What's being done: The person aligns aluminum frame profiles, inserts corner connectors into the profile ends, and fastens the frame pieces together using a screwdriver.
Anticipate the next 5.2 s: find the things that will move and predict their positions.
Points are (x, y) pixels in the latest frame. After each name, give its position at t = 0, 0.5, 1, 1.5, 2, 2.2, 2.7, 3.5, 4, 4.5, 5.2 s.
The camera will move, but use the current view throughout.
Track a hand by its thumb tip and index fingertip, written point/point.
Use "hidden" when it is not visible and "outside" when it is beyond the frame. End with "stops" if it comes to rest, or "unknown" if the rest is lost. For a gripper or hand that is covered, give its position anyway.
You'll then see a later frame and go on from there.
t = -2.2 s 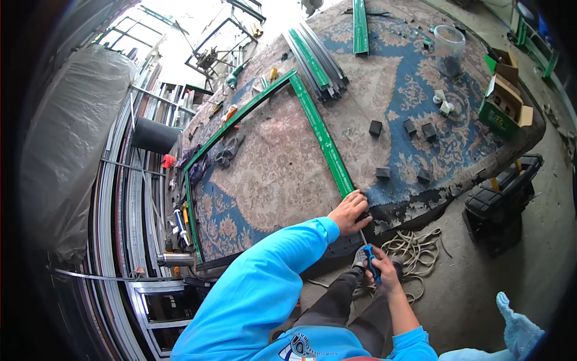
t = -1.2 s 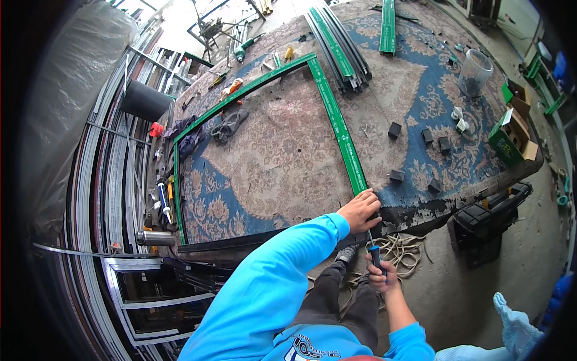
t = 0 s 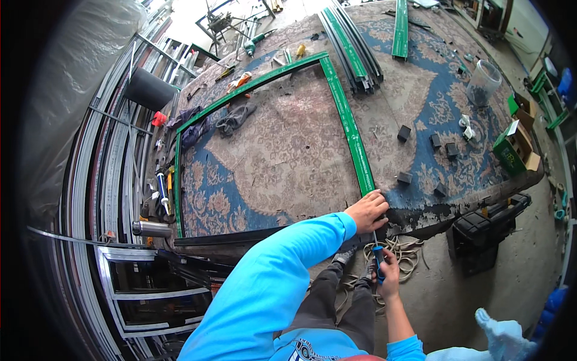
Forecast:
green rectangular aluminum frame: (349, 125) (351, 125) (354, 122) (355, 126) (356, 121) (353, 132) (373, 134) (365, 134) (364, 131) (366, 128) (340, 129)
blue and black screwdriver: (379, 256) (381, 257) (381, 254) (382, 256) (385, 253) (385, 268) (404, 267) (400, 246) (401, 280) hidden hidden
left hand: (386, 221)/(385, 209) (388, 221)/(386, 210) (388, 221)/(387, 210) (389, 221)/(387, 212) (388, 218)/(389, 205) (376, 232)/(374, 213) (211, 242)/(203, 247) (192, 240)/(192, 253) (195, 239)/(197, 248) (182, 242)/(188, 240) (99, 232)/(104, 210)
right hand: (382, 264)/(384, 251) (379, 265)/(385, 251) (381, 264)/(386, 249) (383, 265)/(385, 253) (383, 261)/(382, 255) (386, 275)/(385, 269) (399, 276)/(401, 272) (395, 247)/(402, 243) (399, 265)/(406, 256) (389, 207)/(405, 201) (372, 211)/(391, 200)

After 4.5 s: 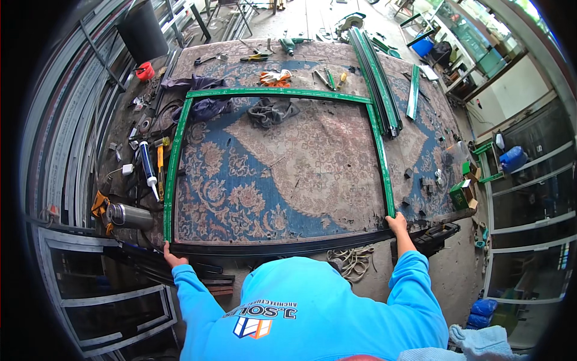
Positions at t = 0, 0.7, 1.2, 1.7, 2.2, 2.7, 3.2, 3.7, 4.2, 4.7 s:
green rectangular aluminum frame: (382, 161) (381, 160) (293, 150) (187, 155) (367, 163) (351, 165) (359, 173) (361, 173) (362, 170) (359, 164)
blue and black screwdriver: hidden hidden (346, 247) (323, 244) (400, 256) (393, 241) (394, 240) (395, 241) hidden hidden
left hand: (164, 242)/(171, 240) (87, 240)/(92, 196) unknown
right hand: (387, 217)/(394, 214) (376, 219)/(387, 212) (320, 230)/(324, 223) (305, 225)/(293, 221) (412, 216)/(401, 223) (383, 221)/(383, 225) stops

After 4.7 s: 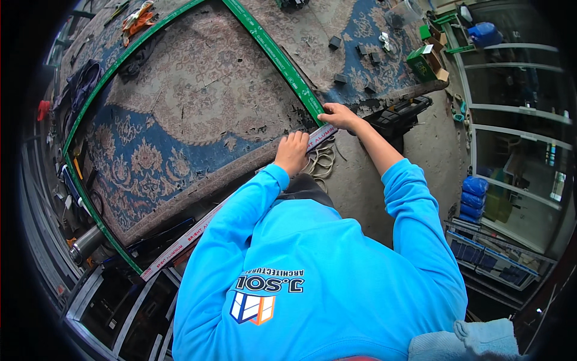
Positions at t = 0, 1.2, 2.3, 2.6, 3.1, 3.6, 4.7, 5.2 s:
green rectangular aluminum frame: (273, 51) (274, 42) (271, 39) (270, 41) (267, 35) stops
left hand: (305, 155)/(305, 140) (315, 116)/(328, 102) (307, 115)/(325, 103) (307, 115)/(325, 103) (307, 116)/(325, 104) (311, 113)/(328, 103) (311, 117)/(322, 108) (319, 135)/(327, 110)
right hand: (320, 117)/(322, 114) (323, 122)/(324, 123) (322, 122)/(322, 122) (320, 123)/(321, 123) (320, 121)/(320, 118) (323, 117)/(322, 114) (327, 115)/(321, 113) (334, 117)/(326, 117)

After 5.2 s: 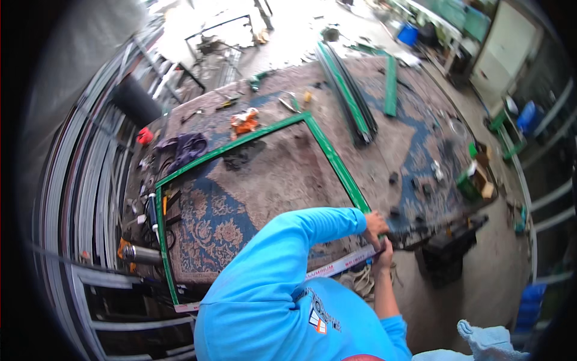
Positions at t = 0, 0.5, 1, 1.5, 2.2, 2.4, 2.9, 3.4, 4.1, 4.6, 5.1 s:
green rectangular aluminum frame: (339, 167) (344, 171) (342, 169) (342, 169) (342, 169) (342, 169) (336, 175) (354, 190) (363, 179) (367, 167) (363, 165)
blue and black screwdriver: (371, 260) (398, 267) (423, 262) (420, 211) (426, 222) (426, 220) (405, 237) (392, 206) (421, 236) (423, 235) (410, 234)
small black corner connector: (394, 213) (394, 213) (394, 213) (402, 211) (385, 214) (388, 214) (391, 223) (384, 197) (407, 226) (411, 223) (404, 217)
small black corner connector: (419, 218) (419, 218) (419, 218) (416, 211) (414, 211) (416, 206) (419, 211) stops
left hand: (373, 251)/(382, 232) (374, 248)/(381, 229) (391, 226)/(392, 210) (401, 214)/(397, 210) (386, 219)/(384, 209) (389, 221)/(386, 210) (370, 242)/(360, 227) (381, 259)/(372, 247) (391, 247)/(382, 236) (397, 239)/(388, 227) (392, 230)/(384, 219)
right hand: (387, 238)/(380, 237) (409, 232)/(403, 238) (429, 240)/(425, 244) (417, 215)/(417, 210) (417, 215)/(414, 205) (413, 208)/(412, 199) (394, 220)/(391, 217) (384, 203)/(388, 198) (413, 233)/(411, 219) (415, 230)/(411, 218) (404, 221)/(401, 213)

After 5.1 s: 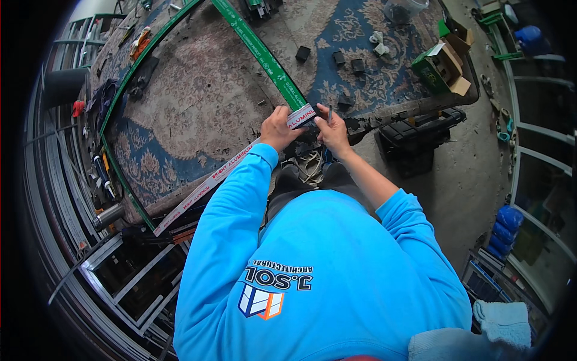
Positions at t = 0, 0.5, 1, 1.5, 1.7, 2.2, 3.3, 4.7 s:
green rectangular aluminum frame: (259, 50) (258, 46) (252, 48) (255, 53) (257, 59) (258, 52) (277, 34) (278, 53)
blue and black screwdriver: (328, 135) (330, 146) (333, 149) (339, 156) (333, 164) (334, 168) (333, 157) hidden
small black corner connector: (318, 112) (321, 114) (325, 120) hidden hidden hidden hidden (319, 135)
left hand: (304, 130)/(290, 116) (306, 128)/(295, 113) (308, 136)/(297, 120) (261, 180)/(254, 161) (233, 196)/(226, 184) (232, 200)/(221, 190) (281, 148)/(271, 132) (302, 150)/(303, 101)
right hand: (316, 118)/(317, 106) (322, 108)/(320, 105) (324, 114)/(323, 114) (317, 128)/(318, 129) (313, 135)/(316, 138) (316, 144)/(321, 142) (328, 120)/(323, 117) (321, 143)/(321, 131)

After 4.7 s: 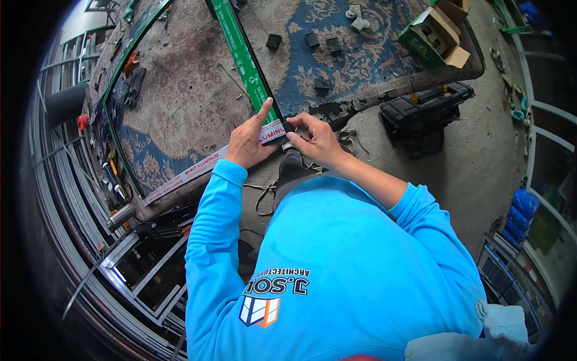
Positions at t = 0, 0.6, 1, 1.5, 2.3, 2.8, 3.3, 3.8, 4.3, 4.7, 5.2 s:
green rectangular aluminum frame: (239, 50) (245, 54) (246, 56) (249, 54) (248, 53) (185, 39) (151, 42) (146, 33) (145, 30) (134, 39) (120, 68)
blue and black screwdriver: hidden hidden hidden hidden hidden (314, 43) (216, 41) outside outside (204, 46) (242, 84)
small black corner connector: (288, 127) (290, 130) (290, 127) (291, 122) (290, 114) (234, 77) (189, 72) (195, 54) (195, 53) (178, 72) (201, 121)
left hand: (277, 143)/(266, 95) (276, 146)/(279, 105) (276, 144)/(281, 103) (278, 138)/(283, 99) (276, 130)/(276, 82) (229, 106)/(205, 43) (202, 104)/(167, 36) (197, 92)/(167, 28) (197, 88)/(163, 26) (192, 107)/(151, 41) (189, 153)/(131, 91)
right hand: (291, 136)/(291, 123) (293, 140)/(292, 128) (294, 131)/(293, 123) (295, 130)/(295, 120) (294, 111)/(294, 110) (343, 1)/outside (203, 80)/(179, 58) unknown

